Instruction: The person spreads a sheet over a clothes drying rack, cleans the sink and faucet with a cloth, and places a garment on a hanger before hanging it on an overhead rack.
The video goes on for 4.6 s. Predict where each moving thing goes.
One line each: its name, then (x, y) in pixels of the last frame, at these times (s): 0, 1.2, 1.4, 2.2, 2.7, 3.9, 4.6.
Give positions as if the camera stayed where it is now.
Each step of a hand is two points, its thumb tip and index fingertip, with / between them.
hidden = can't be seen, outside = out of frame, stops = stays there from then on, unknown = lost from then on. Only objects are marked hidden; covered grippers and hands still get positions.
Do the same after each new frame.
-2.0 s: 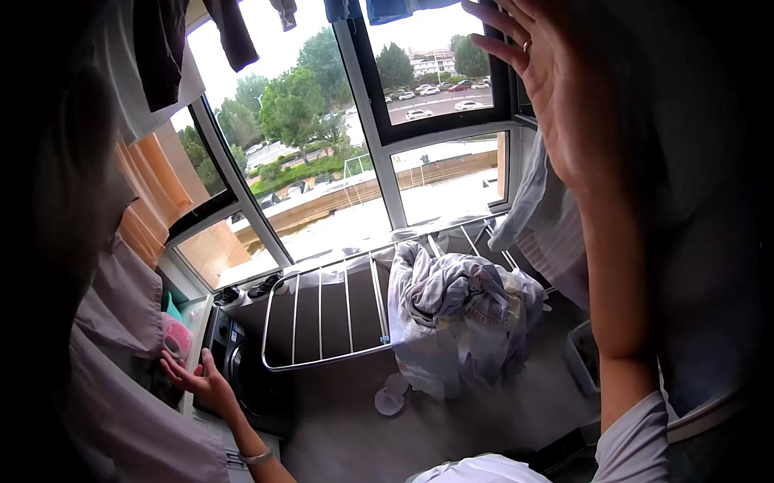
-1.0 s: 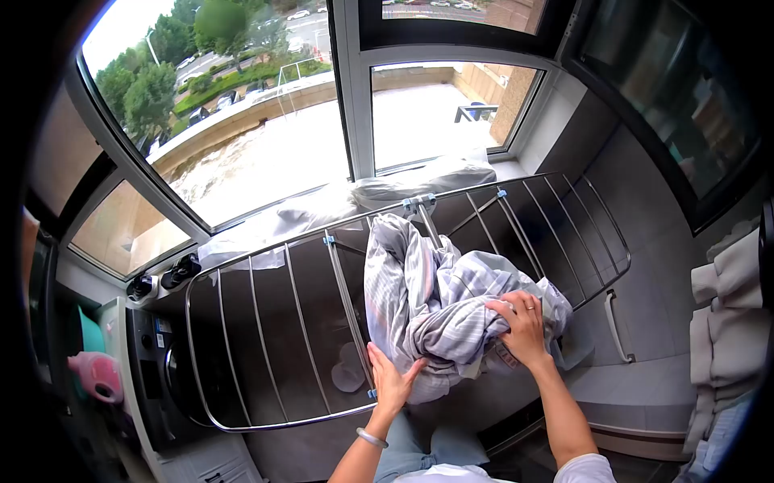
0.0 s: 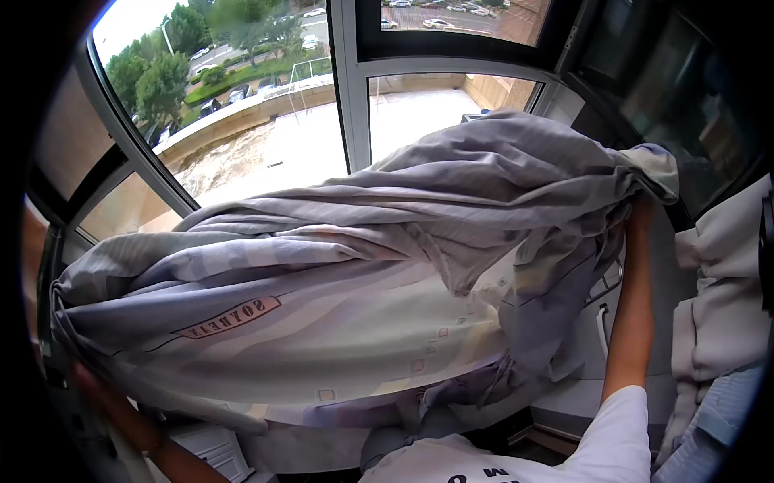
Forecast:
grey-lavender patterned sheet: (369, 284) (407, 313) (396, 319) (400, 314) (403, 310) (407, 346) (469, 305)
left hand: (84, 340)/(85, 333) (327, 406)/(293, 381) (280, 386)/(264, 376) (282, 330)/(261, 301) (309, 377)/(297, 381) (146, 316)/(142, 307) (385, 193)/(382, 186)
right hand: (645, 173)/(640, 170) (502, 285)/(536, 270) (506, 285)/(530, 274) (580, 267)/(595, 264) (518, 304)/(536, 294) (644, 203)/(633, 200) (660, 220)/(656, 216)

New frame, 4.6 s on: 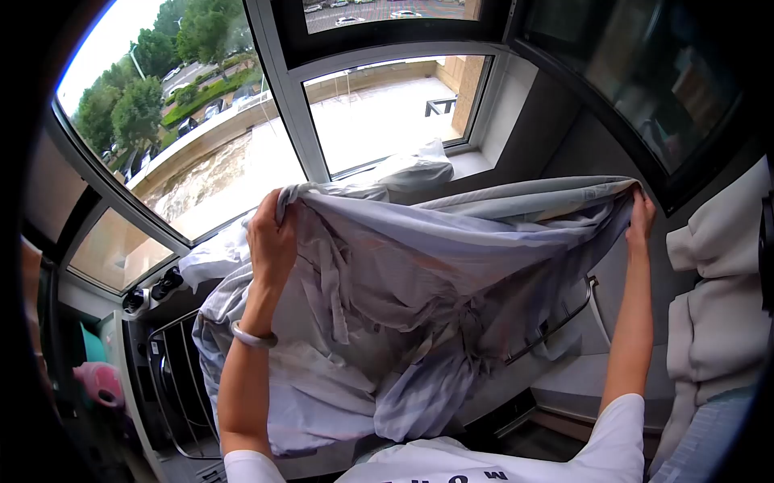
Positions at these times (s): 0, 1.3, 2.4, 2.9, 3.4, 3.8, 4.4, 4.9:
grey-lavender patterned sheet: (405, 302) (438, 291) (465, 237) (438, 287) (450, 258) (391, 328) stops
left hand: (295, 201)/(293, 194) (267, 95)/(277, 90) (441, 78)/(430, 57) (426, 264)/(423, 240) (382, 172)/(382, 152) (465, 364)/(462, 351) (465, 376)/(472, 361) (248, 411)/(234, 401)
right hand: (635, 183)/(631, 180) (664, 300)/(663, 290) (644, 210)/(634, 199) (547, 243)/(562, 210) (596, 176)/(601, 170) (574, 286)/(592, 278) (593, 269)/(604, 263) (402, 361)/(396, 357)

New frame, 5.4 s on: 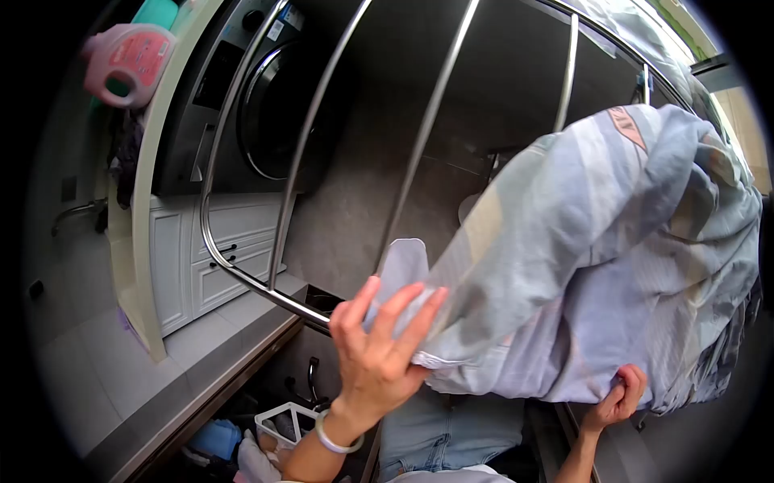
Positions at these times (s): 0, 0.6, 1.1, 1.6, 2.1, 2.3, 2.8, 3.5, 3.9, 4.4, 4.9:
grey-lavender patterned sheet: (605, 266) (643, 279) (517, 141) (536, 211) (599, 189) (713, 311) (583, 243) (542, 286) (563, 282) (517, 156) (539, 194)
left hand: (437, 347)/(436, 295) (313, 364)/(349, 345) unknown
right hand: (623, 382)/(622, 370) (633, 388)/(640, 376) (257, 322)/(332, 304) (260, 279)/(283, 287) unknown

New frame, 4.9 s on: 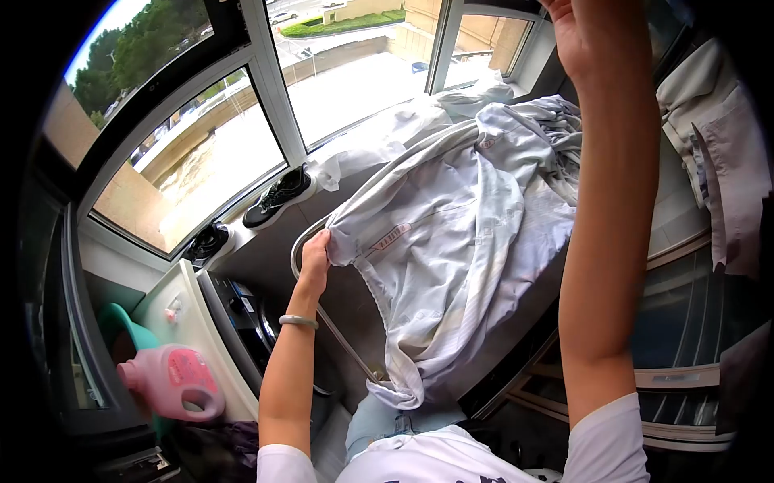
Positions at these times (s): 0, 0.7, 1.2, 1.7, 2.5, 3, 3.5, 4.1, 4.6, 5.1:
grey-lavender patterned sheet: (453, 242) (469, 237) (443, 232) (449, 255) (472, 258) (474, 242) (494, 256) (501, 259) (461, 212) (461, 212)
left hand: (325, 229)/(338, 227) (360, 222)/(350, 221) (165, 138)/(175, 137) (253, 268)/(240, 270) (268, 281)/(267, 279) (321, 322)/(316, 321) (367, 357)/(361, 350) (421, 408)/(425, 405) (418, 403)/(413, 401) (461, 409)/(459, 407)
right hand: outside (473, 195)/(467, 192) (446, 375)/(448, 369) (432, 396)/(437, 379) (452, 430)/(458, 427) (470, 338)/(470, 344) (487, 363)/(488, 360) (520, 363)/(518, 367) (661, 364)/(668, 306) unknown

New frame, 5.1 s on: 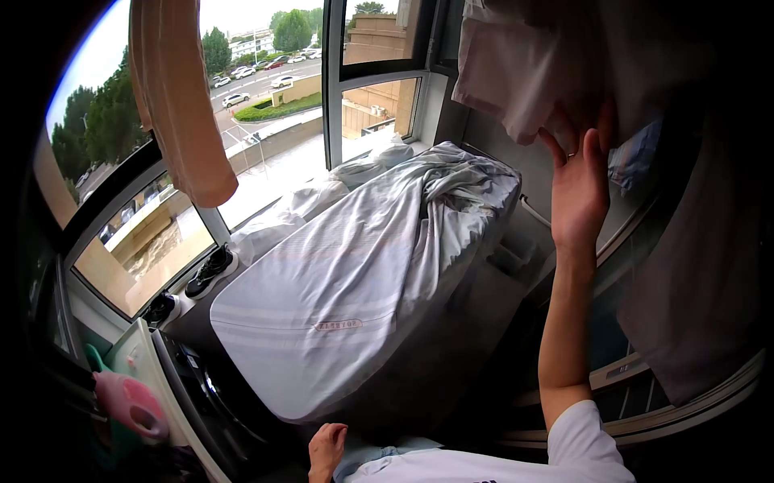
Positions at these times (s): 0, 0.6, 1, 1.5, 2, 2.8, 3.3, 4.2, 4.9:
grey-lavender patterned sheet: (357, 272) (357, 272) (357, 272) (425, 212) (448, 144) (443, 191) (446, 188) (457, 194) (458, 195)
left hand: (345, 431)/(344, 429) (435, 319)/(437, 309) (459, 234)/(459, 223) (473, 222)/(470, 222) (480, 213)/(477, 212) (531, 162)/(528, 160) (493, 209)/(486, 204) (503, 255)/(498, 264) (496, 246)/(497, 257)
right hand: (597, 134)/(603, 96) (635, 158)/(645, 152) (509, 127)/(514, 120) (463, 158)/(464, 155) (458, 99)/(459, 99) (508, 159)/(506, 156) (503, 164)/(502, 161) (529, 163)/(526, 163) (520, 147)/(511, 151)

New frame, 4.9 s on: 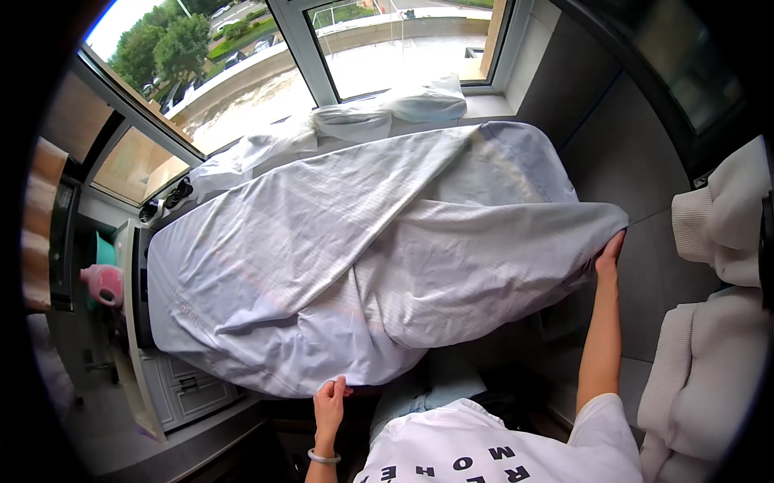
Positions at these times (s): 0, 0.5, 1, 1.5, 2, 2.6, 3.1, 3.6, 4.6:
grey-lavender patterned sheet: (375, 260) (373, 241) (365, 244) (370, 233) (372, 245) (380, 246) (359, 260) (346, 263) (293, 286)
left hand: (343, 380)/(348, 385) (304, 337)/(305, 345) (412, 334)/(407, 316) (487, 317)/(484, 307) (475, 302)/(474, 290) (532, 302)/(522, 300) (302, 324)/(288, 339) (355, 368)/(360, 373) (253, 376)/(265, 379)
right hand: (625, 223)/(609, 214) (580, 228)/(579, 227) (545, 184)/(549, 178) (554, 84)/(553, 85) (566, 207)/(575, 207) (565, 127)/(567, 129) (535, 149)/(537, 149) (536, 150)/(533, 161) (300, 298)/(296, 290)

